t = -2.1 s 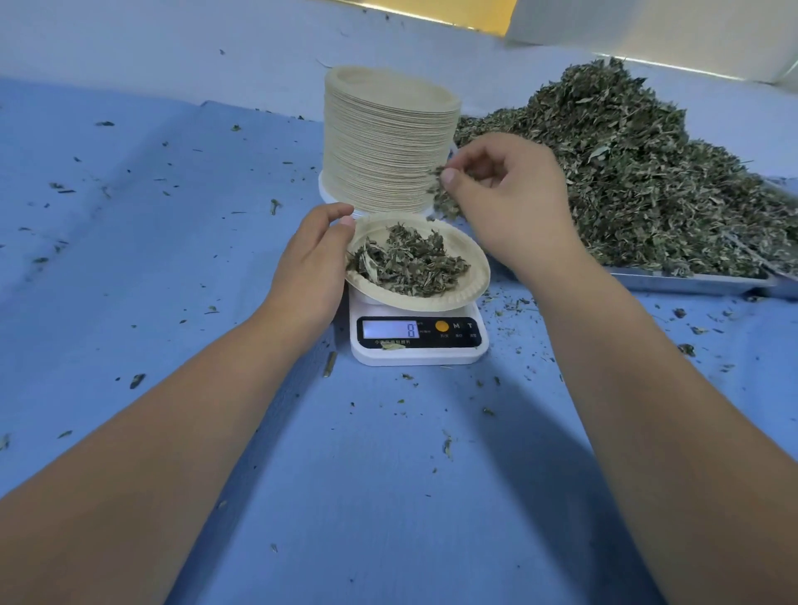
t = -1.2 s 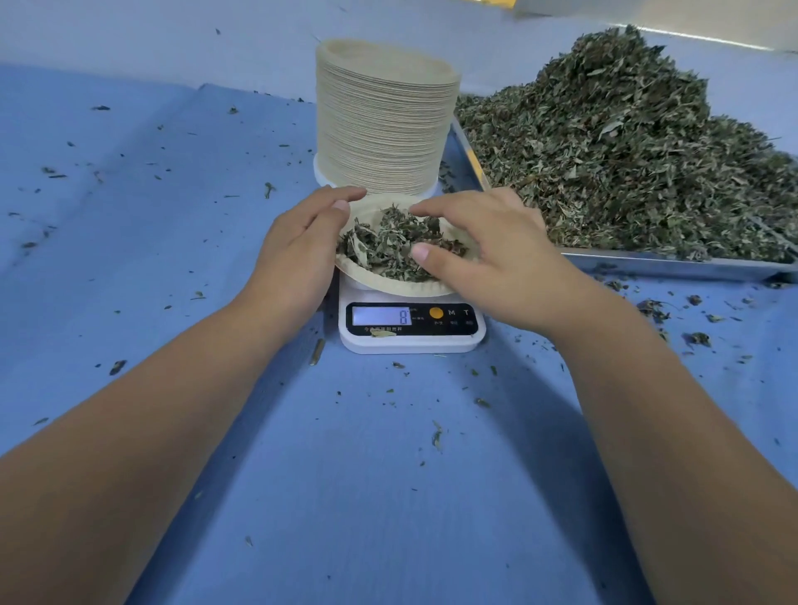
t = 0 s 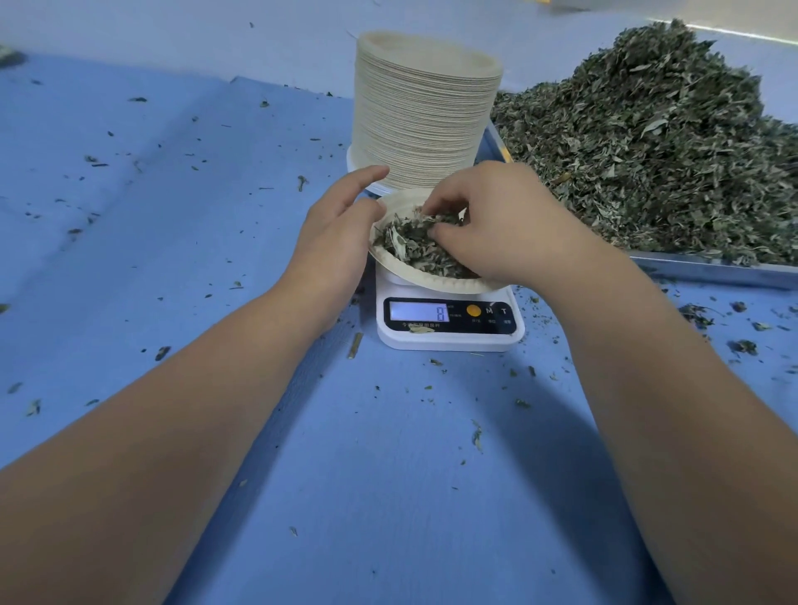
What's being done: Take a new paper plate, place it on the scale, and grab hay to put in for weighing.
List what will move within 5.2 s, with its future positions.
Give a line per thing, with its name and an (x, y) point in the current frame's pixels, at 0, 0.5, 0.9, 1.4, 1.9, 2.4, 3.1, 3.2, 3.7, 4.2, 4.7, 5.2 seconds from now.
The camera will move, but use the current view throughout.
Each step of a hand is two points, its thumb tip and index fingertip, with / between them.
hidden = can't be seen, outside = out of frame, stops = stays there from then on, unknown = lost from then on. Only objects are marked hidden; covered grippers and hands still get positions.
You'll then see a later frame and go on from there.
pinch of dried hay: (443, 221) (474, 184) (482, 181) (560, 162) hidden hidden hidden hidden hidden hidden hidden hidden
left hand: (379, 208)/(399, 164) (376, 206)/(399, 170) (378, 208)/(402, 175) (381, 208)/(403, 176) (379, 210)/(400, 178) (376, 209)/(396, 177) (375, 209)/(392, 178) stops
right hand: (430, 222)/(418, 211) (484, 183)/(479, 168) (494, 185)/(490, 166) (580, 166)/(566, 152) (557, 215)/(539, 205) (556, 215)/(557, 216) (547, 205)/(571, 249) (548, 199)/(574, 241) (430, 149)/(465, 186) (461, 187)/(476, 235) (557, 207)/(565, 230) (540, 219)/(559, 249)

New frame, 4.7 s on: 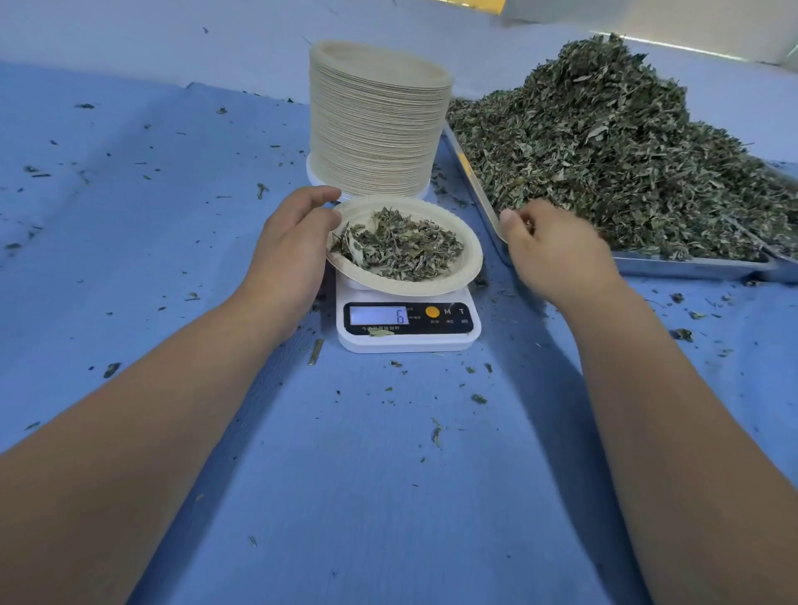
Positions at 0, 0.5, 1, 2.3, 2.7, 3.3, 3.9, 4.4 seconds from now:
beige paper plate: (405, 246) (405, 246) (405, 246) (405, 246) (405, 246) (405, 246) (405, 246) (368, 227)
left hand: (331, 215)/(350, 190) (328, 214)/(345, 188) (327, 217)/(346, 192) (329, 216)/(345, 191) (328, 214)/(346, 189) (329, 215)/(346, 189) (328, 217)/(349, 194) (295, 197)/(321, 209)
right hand: (508, 209)/(518, 231) (493, 221)/(513, 249) (516, 222)/(509, 242) (411, 184)/(402, 182) (431, 172)/(417, 145) (464, 192)/(457, 165) (494, 203)/(481, 197) (427, 197)/(435, 226)

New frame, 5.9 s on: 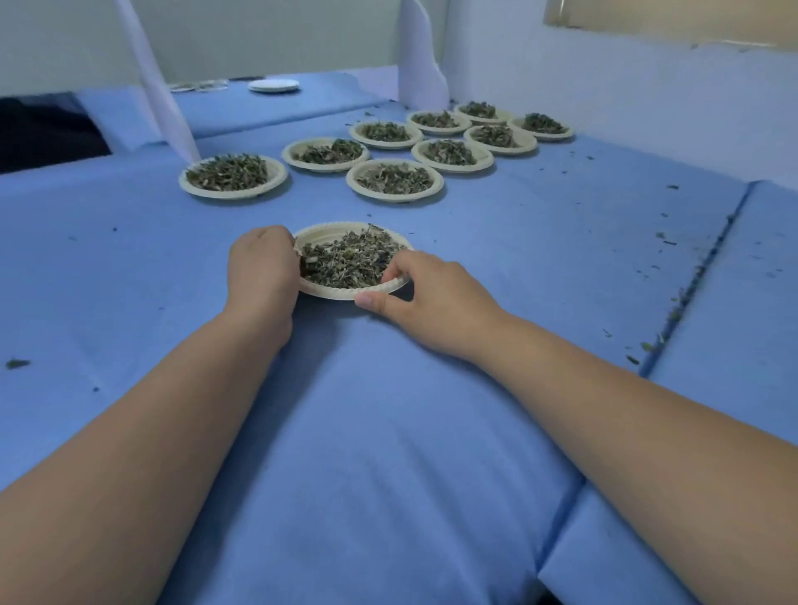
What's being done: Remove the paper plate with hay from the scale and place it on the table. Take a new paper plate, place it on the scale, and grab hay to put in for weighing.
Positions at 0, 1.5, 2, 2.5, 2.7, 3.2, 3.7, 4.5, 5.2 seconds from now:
beige paper plate: (350, 259) (375, 217) hidden hidden hidden hidden hidden hidden hidden
left hand: (285, 248)/(270, 245) (693, 264)/(727, 243) outside outside outside outside outside outside outside
right hand: (358, 296)/(391, 289) (698, 264)/(684, 229) outside outside outside outside outside outside outside

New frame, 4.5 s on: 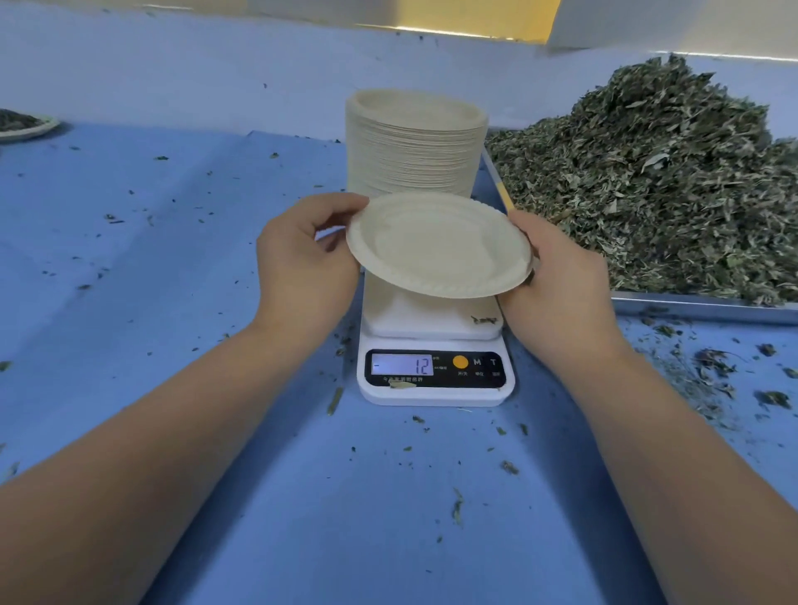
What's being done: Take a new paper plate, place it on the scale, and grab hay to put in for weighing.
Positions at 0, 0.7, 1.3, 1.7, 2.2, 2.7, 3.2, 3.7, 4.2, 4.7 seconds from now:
beige paper plate: (439, 243) (429, 277) stops
left hand: (354, 235)/(365, 206) (332, 269)/(343, 241) (334, 243)/(357, 242) (336, 237)/(362, 230) (361, 249)/(369, 224) (372, 251)/(401, 209) (478, 386)/(478, 380) (496, 381)/(484, 387) (478, 339)/(497, 323) (363, 246)/(394, 223)
right hand: (499, 266)/(496, 219) (530, 295)/(502, 240) (540, 258)/(528, 229) (535, 216)/(549, 228) (544, 233)/(565, 259) (537, 245)/(564, 290) (551, 249)/(566, 286) (553, 251)/(567, 289) (550, 250)/(559, 263) (524, 250)/(555, 288)

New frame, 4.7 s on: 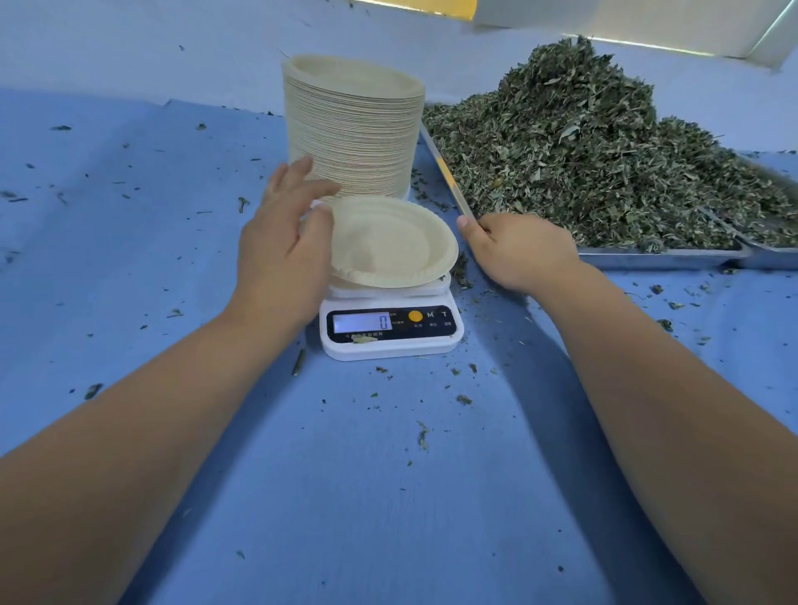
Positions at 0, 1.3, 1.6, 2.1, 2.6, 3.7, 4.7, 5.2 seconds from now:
handful of dried hay: hidden hidden hidden hidden (495, 202) (382, 189) (375, 219) (375, 219)
left hand: (317, 211)/(344, 190) (300, 211)/(315, 190) (293, 211)/(316, 195) (291, 212)/(312, 194) (289, 211)/(313, 196) (290, 214)/(313, 201) (292, 214)/(319, 208) (291, 219)/(318, 215)
right hand: (464, 216)/(492, 250) (371, 155)/(391, 189) (459, 178)/(472, 184) (441, 186)/(481, 214) (488, 209)/(484, 197) (365, 160)/(363, 164) (430, 209)/(419, 203) (428, 217)/(415, 206)

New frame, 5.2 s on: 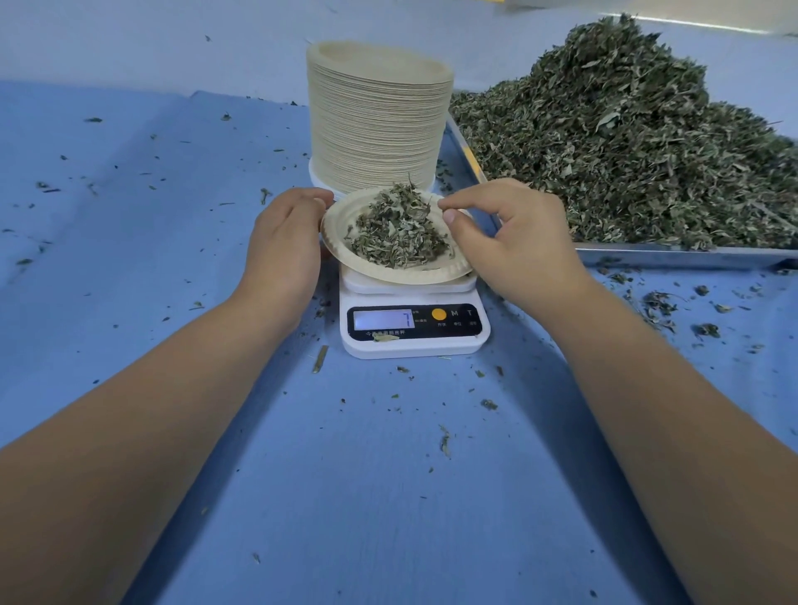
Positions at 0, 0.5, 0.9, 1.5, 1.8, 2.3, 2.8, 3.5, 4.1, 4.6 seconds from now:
right hand: (455, 210)/(441, 198) (488, 203)/(466, 198) (499, 213)/(529, 257) (513, 162)/(545, 206) (436, 93)/(469, 145) (421, 167)/(456, 209) (500, 202)/(517, 221) (493, 199)/(528, 237) (513, 167)/(532, 223) (400, 136)/(417, 190)

